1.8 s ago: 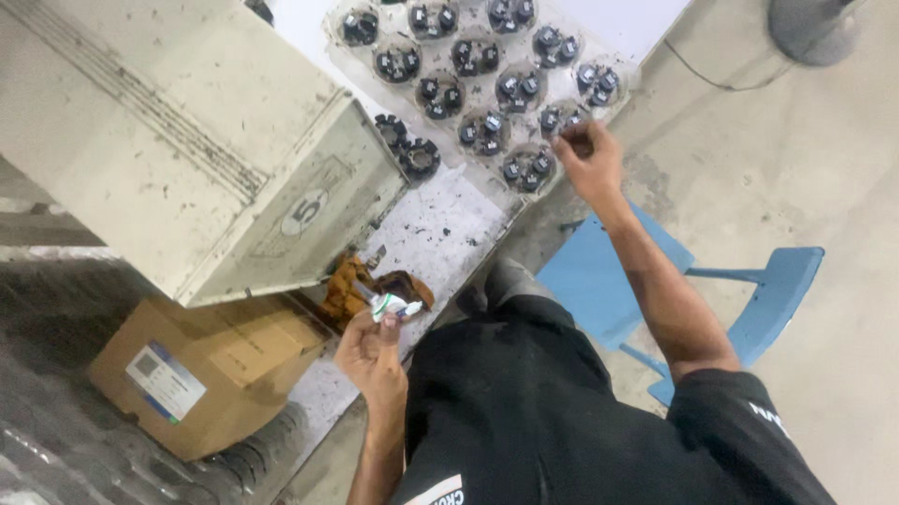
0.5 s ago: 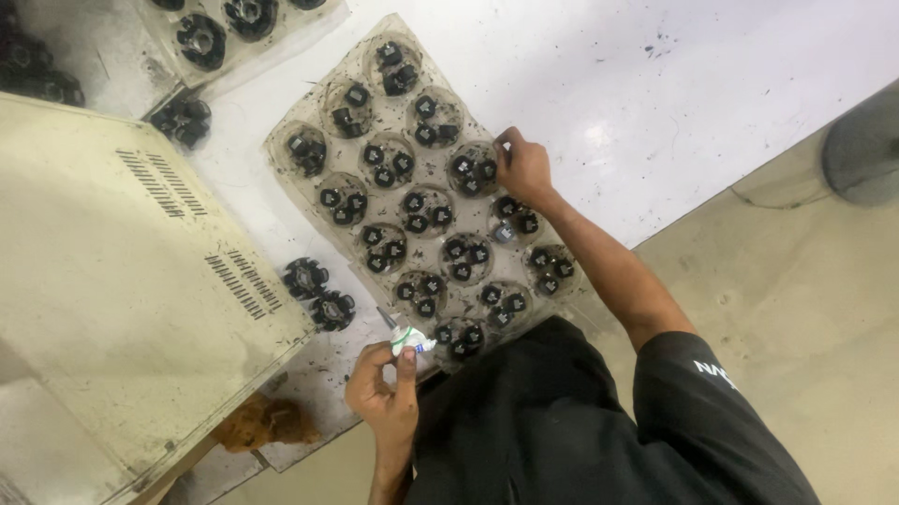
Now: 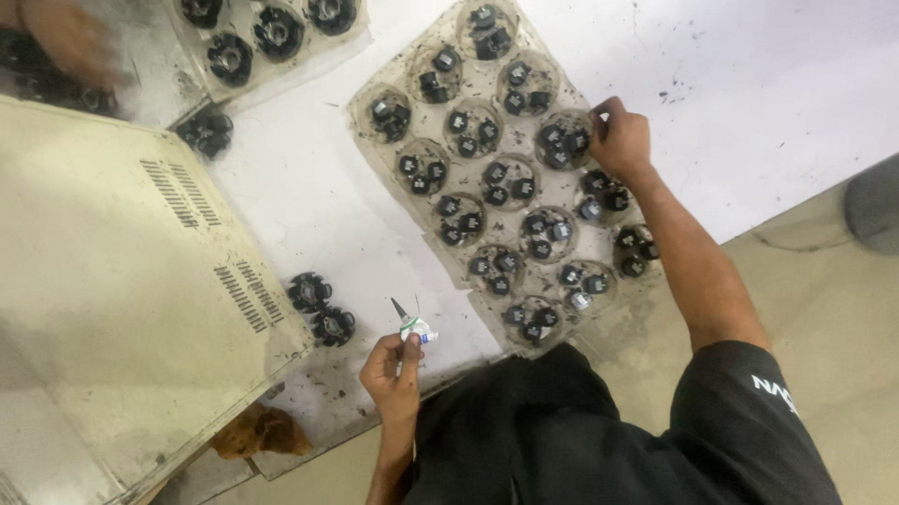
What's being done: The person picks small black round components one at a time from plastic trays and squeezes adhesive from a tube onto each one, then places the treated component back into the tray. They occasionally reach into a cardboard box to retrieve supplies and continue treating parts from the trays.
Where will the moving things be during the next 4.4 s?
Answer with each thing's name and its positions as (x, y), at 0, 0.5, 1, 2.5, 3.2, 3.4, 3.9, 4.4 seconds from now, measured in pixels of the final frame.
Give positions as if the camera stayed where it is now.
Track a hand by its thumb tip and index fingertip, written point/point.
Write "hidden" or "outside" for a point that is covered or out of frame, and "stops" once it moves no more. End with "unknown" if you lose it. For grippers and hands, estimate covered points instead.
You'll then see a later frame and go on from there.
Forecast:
clear plastic tray of black components: (507, 180) (614, 135) (674, 117) hidden hidden hidden hidden hidden
squeezed white adhesive tube with dark nozzle: (414, 328) (429, 314) (398, 335) outside outside outside outside outside
left hand: (415, 338)/(415, 337) (427, 323)/(427, 321) (398, 344)/(402, 342) outside outside outside outside unknown
right hand: (590, 112)/(596, 110) (719, 60)/(720, 63) (769, 32)/(768, 30) outside outside outside outside outside

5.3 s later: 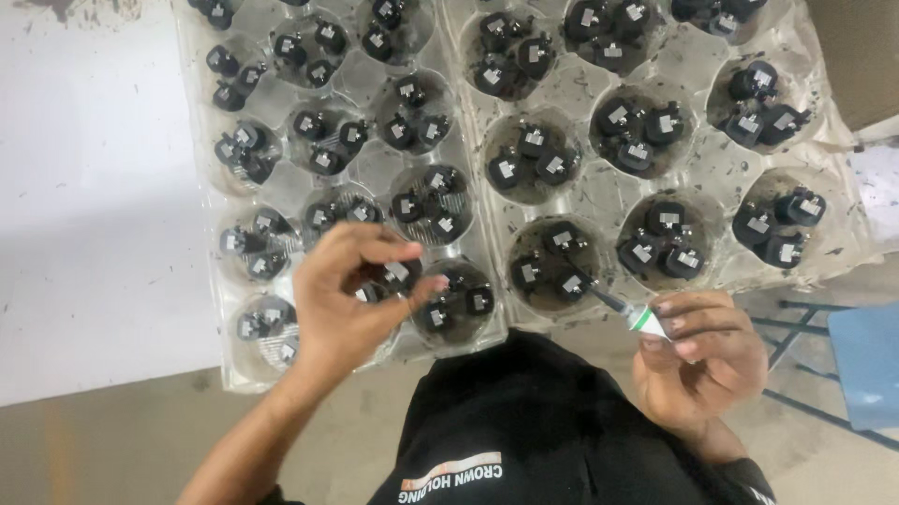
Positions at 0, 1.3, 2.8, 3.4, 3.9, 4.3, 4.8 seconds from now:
squeezed white adhesive tube with dark nozzle: (646, 321) (676, 397) (674, 399) (671, 417) (659, 386) (588, 384) (577, 379)
small black round component: (395, 274) (604, 355) (609, 383) (592, 398) hidden hidden hidden
left hand: (435, 281)/(417, 247) (615, 374)/(596, 330) (609, 408)/(614, 356) (591, 421)/(588, 364) unknown
right hand: (648, 330)/(690, 346) (680, 416)/(710, 420) (676, 404)/(706, 411) (669, 417)/(705, 423) (651, 388)/(690, 400) (584, 383)/(617, 395) (566, 370)/(591, 397)

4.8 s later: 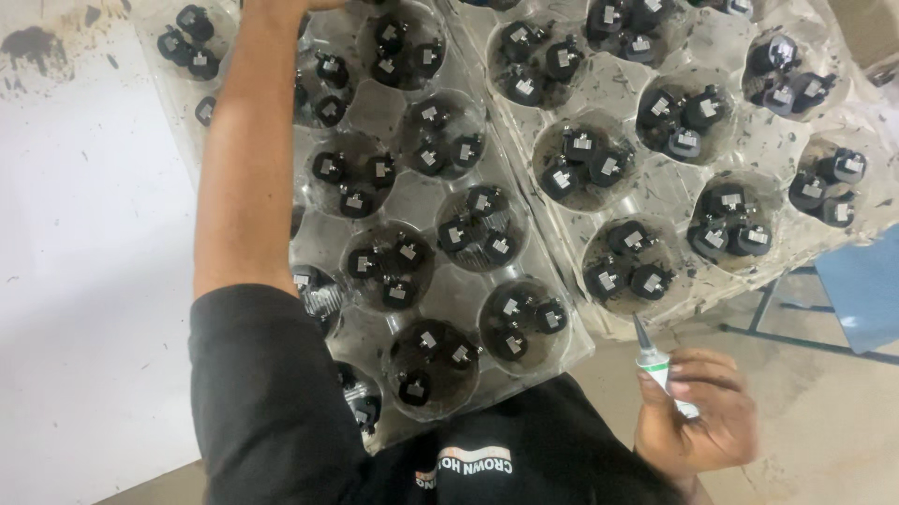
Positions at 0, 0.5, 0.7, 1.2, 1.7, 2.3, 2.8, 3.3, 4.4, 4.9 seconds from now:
squeezed white adhesive tube with dark nozzle: (657, 372) (609, 366) (551, 372) (471, 412) (477, 418) (478, 426) (486, 423) (479, 436) (604, 390) (621, 382)
small black round component: hidden (324, 25) (361, 275) (405, 391) (411, 392) (406, 393) (425, 413) (434, 413) hidden hidden
left hand: (381, 42)/(365, 15) (349, 85)/(322, 35) (380, 302)/(353, 246) (411, 402)/(388, 368) (420, 408)/(397, 366) (424, 410)/(399, 365) (418, 439)/(423, 383) (420, 435)/(439, 385) unknown
right hand: (643, 365)/(677, 387) (590, 361)/(630, 371) (538, 373)/(575, 377) (478, 419)/(487, 415) (489, 415)/(494, 421) (490, 424)/(496, 431) (484, 425)/(505, 428) (472, 430)/(492, 440) (594, 391)/(625, 394) (604, 380)/(644, 387)

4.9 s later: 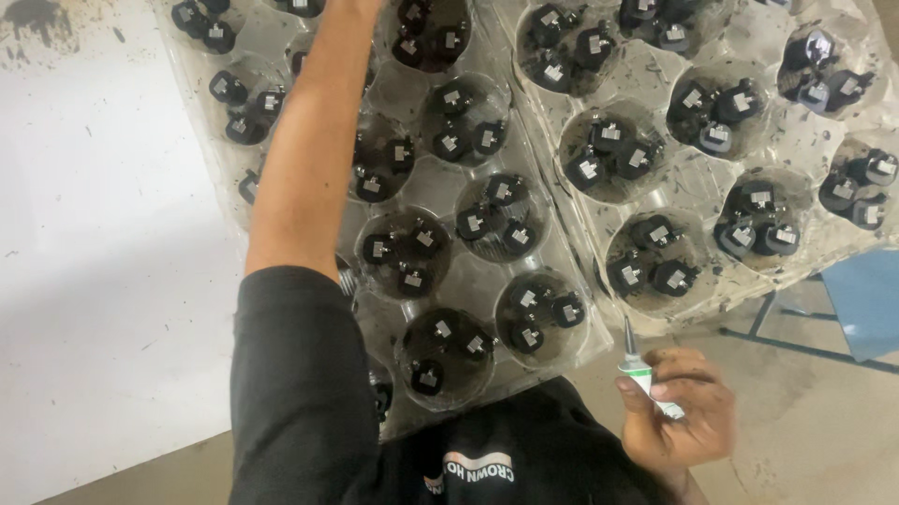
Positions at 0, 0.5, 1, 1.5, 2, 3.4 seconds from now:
squeezed white adhesive tube with dark nozzle: (639, 377) (639, 382) (548, 389) (513, 422) (515, 440) (530, 455)
small black round component: hidden (404, 19) (399, 394) (418, 399) (438, 405) (467, 424)
right hand: (621, 374)/(663, 383) (618, 375)/(666, 382) (528, 381)/(533, 366) (500, 410)/(492, 409) (499, 425)/(494, 425) (509, 443)/(506, 437)

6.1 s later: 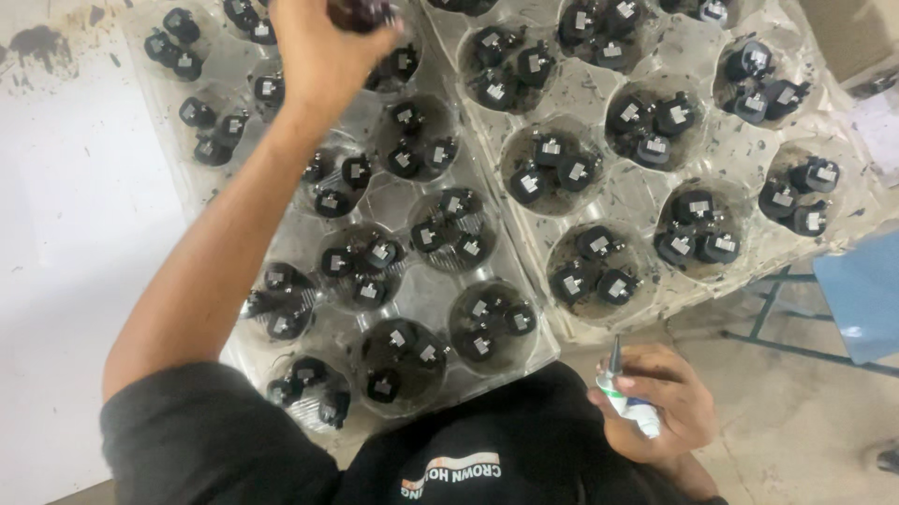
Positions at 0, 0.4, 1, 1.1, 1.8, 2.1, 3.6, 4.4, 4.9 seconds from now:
squeezed white adhesive tube with dark nozzle: (622, 401) (534, 427) outside outside outside outside outside (597, 422) (758, 450)
small black round component: hidden (362, 317) (408, 410) (411, 414) (430, 422) (429, 423) (440, 416) hidden hidden
right hand: (587, 383)/(623, 377) (533, 388)/(540, 375) (469, 454)/(459, 447) (469, 452)/(459, 445) (476, 476)/(470, 470) (479, 483)/(475, 470) (511, 467)/(519, 445) (608, 421)/(623, 419) (685, 445)/(709, 441)

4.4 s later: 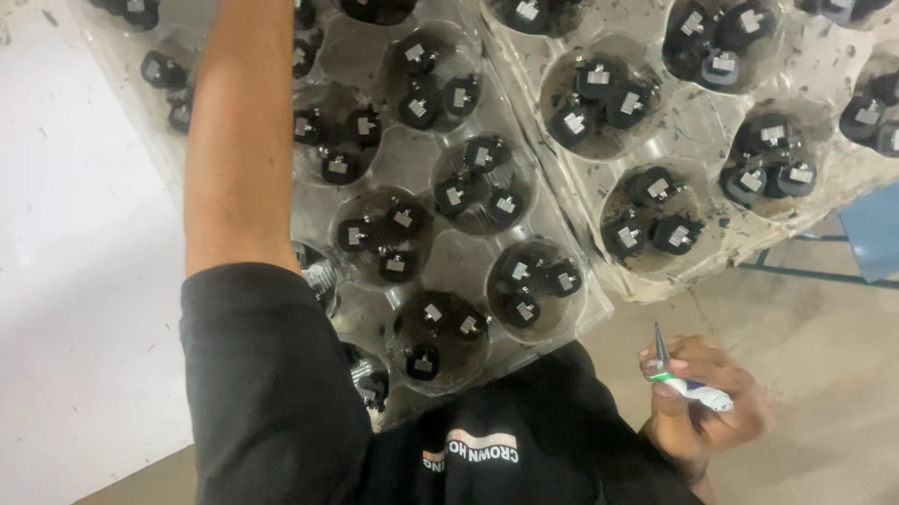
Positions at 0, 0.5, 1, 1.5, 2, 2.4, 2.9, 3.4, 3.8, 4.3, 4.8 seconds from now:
squeezed white adhesive tube with dark nozzle: (680, 384) (882, 399) outside outside outside stops
brown cardboard box with hinged lid: hidden hidden (896, 44) (896, 44) outside outside outside outside outside outside outside
right hand: (661, 372)/(677, 368) (741, 387)/(766, 381) (888, 341)/outside (830, 202)/(843, 193) (782, 155)/(783, 138) (672, 90)/(660, 60) (640, 94)/(619, 79) (637, 89)/(620, 78) (697, 71)/(695, 53) (839, 64)/(832, 49) (821, 86)/(844, 37)

